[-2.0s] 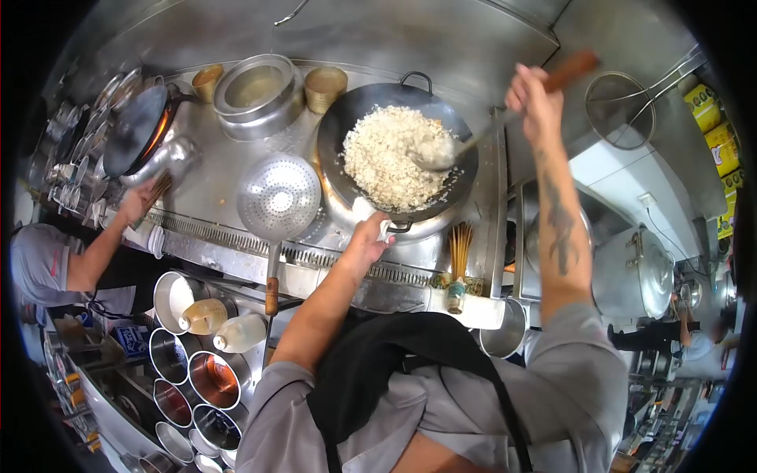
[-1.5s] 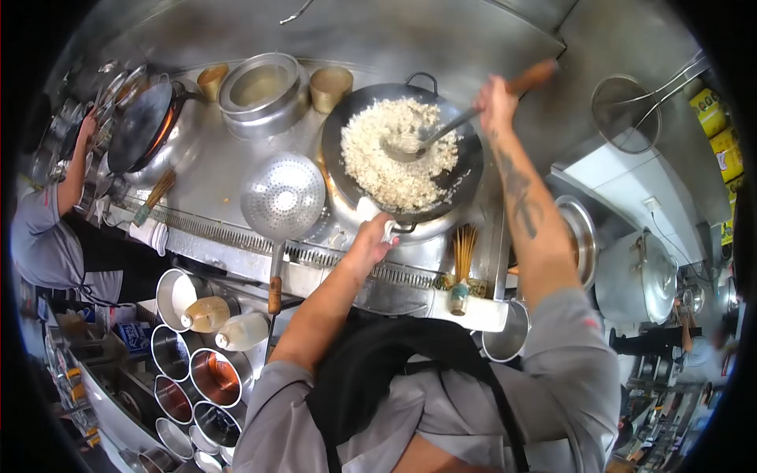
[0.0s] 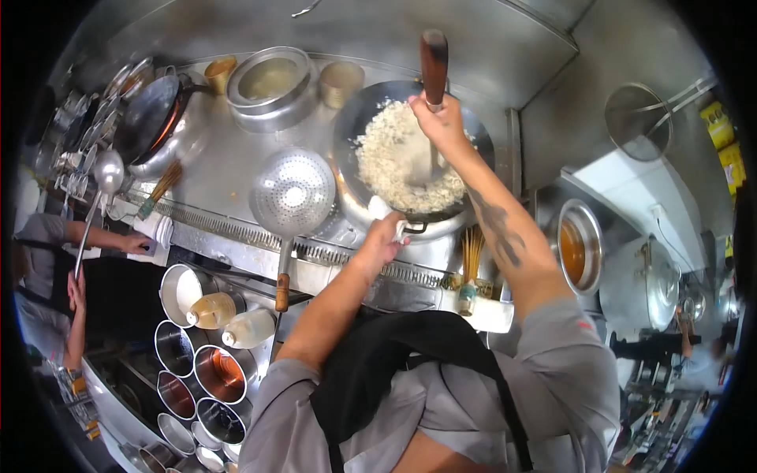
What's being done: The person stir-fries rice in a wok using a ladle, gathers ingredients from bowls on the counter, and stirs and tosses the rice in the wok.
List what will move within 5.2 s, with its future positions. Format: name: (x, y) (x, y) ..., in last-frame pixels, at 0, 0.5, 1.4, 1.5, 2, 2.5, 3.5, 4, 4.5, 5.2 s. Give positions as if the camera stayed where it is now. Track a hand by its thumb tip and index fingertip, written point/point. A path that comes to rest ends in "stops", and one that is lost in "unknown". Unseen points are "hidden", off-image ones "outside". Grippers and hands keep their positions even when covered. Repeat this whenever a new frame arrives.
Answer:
black wok: (413, 151) (413, 169) (418, 174) (415, 195) (412, 149) (409, 147) (414, 149) (414, 149) (414, 148) (408, 148)
metal ladle with wooden handle: (434, 118) (497, 115) (483, 132) (520, 117) (463, 107) (460, 86) (458, 121) (512, 128) (476, 109) (462, 85)
white cloth: (386, 216) (390, 247) (385, 255) (380, 281) (385, 212) stops
fried rice: (406, 158) (417, 173) (427, 166) (435, 140) (411, 150) (409, 149) (417, 154) (416, 153) (408, 150) (407, 150)
left hand: (402, 214)/(404, 216) (409, 246)/(413, 247) (403, 262)/(404, 260) (401, 272)/(401, 273) (402, 215)/(404, 215) stops
right hand: (410, 95)/(419, 108) (518, 66)/(519, 79) (495, 74)/(496, 83) (548, 58)/(544, 68) (469, 67)/(474, 77) (471, 40)/(477, 57) (457, 85)/(460, 97) (540, 77)/(538, 88) (487, 56)/(489, 65) (458, 52)/(457, 63)

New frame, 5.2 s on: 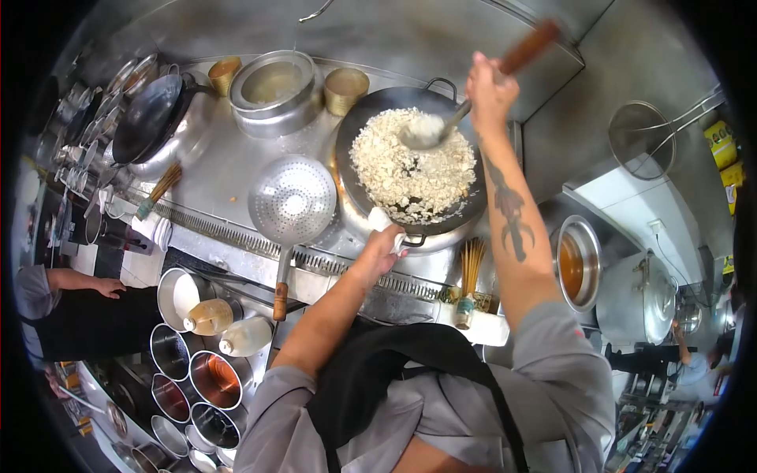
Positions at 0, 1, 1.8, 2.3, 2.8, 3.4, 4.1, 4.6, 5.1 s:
black wok: (412, 161) (416, 165) (422, 197) (420, 193) (419, 164) (414, 163) (416, 162) (419, 164) (421, 165)
metal ladle with wooden handle: (471, 102) (492, 160) (501, 125) (585, 138) (490, 114) (461, 110) (461, 122) (470, 129) (511, 144)
white cloth: (382, 222) (385, 224) (385, 252) (379, 265) (385, 226) stops
fried rice: (412, 166) (425, 174) (427, 219) (446, 167) (418, 170) (410, 167) (410, 174) (422, 172) (421, 170)
left hand: (402, 226)/(404, 227) (404, 228)/(404, 229) (410, 257)/(415, 253) (397, 270)/(398, 265) (404, 229)/(407, 230) stops
right hand: (468, 67)/(466, 78) (497, 114)/(498, 125) (547, 25)/(552, 47) (668, 83)/(657, 97) (523, 56)/(519, 71) (464, 53)/(468, 60) (462, 52)/(477, 72) (473, 87)/(478, 101) (524, 104)/(528, 112)

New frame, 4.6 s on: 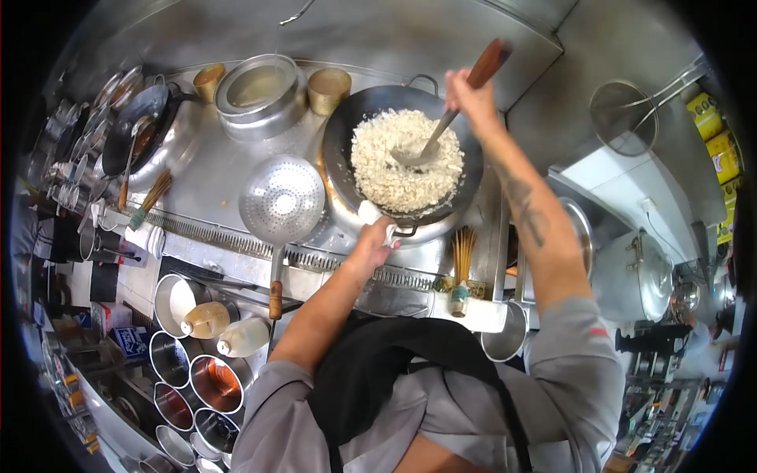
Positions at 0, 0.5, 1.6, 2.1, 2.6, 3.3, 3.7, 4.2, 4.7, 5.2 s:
black wok: (403, 155) (405, 155) (411, 193) (410, 170) (405, 154) stops
metal ladle with wooden handle: (450, 116) (491, 128) (506, 110) (580, 91) (480, 91) (419, 132) (456, 111) (496, 115) (477, 127) (450, 99)
white cloth: (374, 218) (373, 217) (380, 260) (368, 225) (374, 216) stops
fried rice: (406, 161) (405, 159) (420, 197) (426, 150) (405, 152) (402, 163) (408, 158) (404, 158) stops
left hand: (393, 219)/(395, 220) (392, 220)/(395, 222) (403, 255)/(409, 252) (383, 228)/(388, 229) (390, 218)/(393, 220) stops
right hand: (450, 75)/(456, 88) (502, 88)/(506, 95) (548, 8)/(555, 27) (672, 41)/(666, 57) (510, 35)/(513, 53) (410, 88)/(425, 99) (460, 68)/(464, 76) (510, 73)/(514, 82) (507, 86)/(505, 95) (449, 46)/(453, 59)

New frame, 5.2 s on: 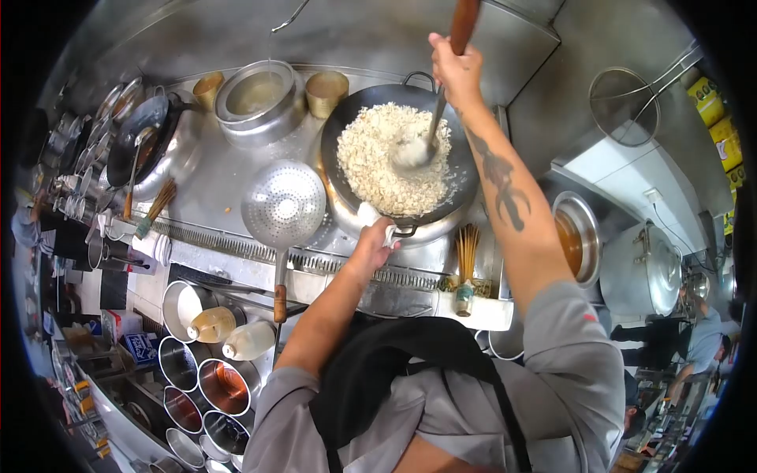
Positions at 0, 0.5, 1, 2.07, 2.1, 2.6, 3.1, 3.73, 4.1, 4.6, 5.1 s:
black wok: (400, 155) (401, 154) (396, 189) (401, 159) stops
metal ladle with wooden handle: (441, 97) (424, 121) (486, 118) (557, 83) (559, 82) (419, 122) (445, 126) (505, 126) (503, 126) (455, 112) (445, 104)
white cloth: (373, 219) (375, 217) (372, 250) (365, 220) (366, 217) (330, 293) (306, 370) (304, 387) (306, 389) (307, 380) (306, 391)
fried rice: (393, 158) (399, 161) (396, 200) (407, 155) (404, 153) (399, 156) (416, 168) (419, 167) (409, 161) (401, 162) (398, 162)
left hand: (391, 219)/(393, 222) (394, 219)/(392, 221) (399, 248)/(405, 249) (382, 225)/(384, 226) (384, 221)/(385, 221) (344, 289)/(343, 287) (323, 373)/(324, 375) (322, 391)/(320, 390) (320, 391)/(318, 390) (319, 384)/(314, 381) (321, 395)/(321, 392)
right hand: (436, 43)/(441, 55) (401, 90)/(413, 99) (513, 43)/(514, 56) (643, 18)/(629, 33) (645, 26)/(626, 40) (413, 78)/(420, 91) (418, 67)/(434, 80) (503, 74)/(504, 85) (531, 94)/(529, 104) (460, 61)/(467, 72) (442, 60)/(445, 74)

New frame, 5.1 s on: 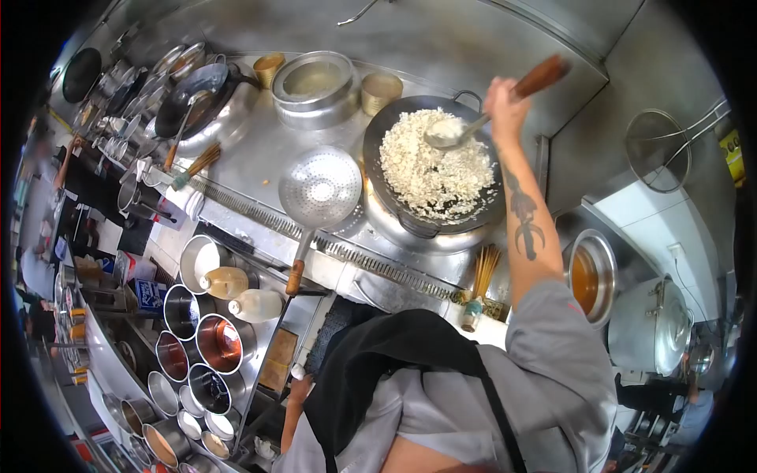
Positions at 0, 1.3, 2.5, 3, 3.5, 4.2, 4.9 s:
metal ladle with wooden handle: (485, 118) (509, 136) (475, 143) (487, 150) (488, 194) hidden hidden
white cloth: (298, 371) (348, 264) (338, 270) stops
left hand: (312, 378)/(312, 375) (348, 278)/(333, 254) (325, 403)/(324, 405) (340, 413)/(340, 413) (317, 427)/(313, 421) outside outside
right hand: (488, 77)/(489, 90) (513, 98)/(517, 109) (474, 106)/(475, 117) (476, 97)/(476, 109) (484, 177)/(485, 173) (385, 298)/(386, 291) (294, 364)/(291, 363)

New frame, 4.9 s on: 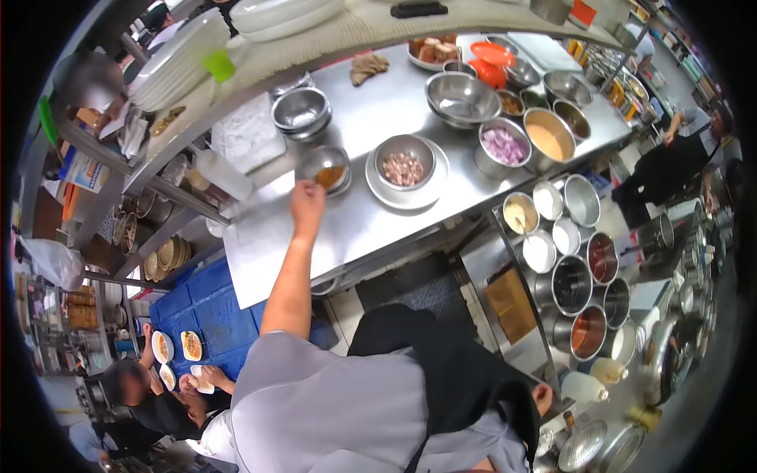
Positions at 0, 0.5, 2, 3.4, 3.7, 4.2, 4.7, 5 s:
small steel bowl: (322, 170) (314, 171) (608, 459) (538, 235) (434, 139) (421, 107) (523, 175) hidden
diced carrots: (329, 176) (317, 179) hidden (572, 443) stops
left hand: (324, 190)/(314, 184) (296, 178)/(294, 183) (597, 448)/(597, 449) (500, 234)/(496, 232) (412, 147)/(414, 149) (406, 109)/(412, 113) (568, 313)/(561, 318) (517, 439)/(516, 437)
right hand: (538, 388)/(540, 386) (528, 380)/(529, 380) outside outside outside outside outside outside

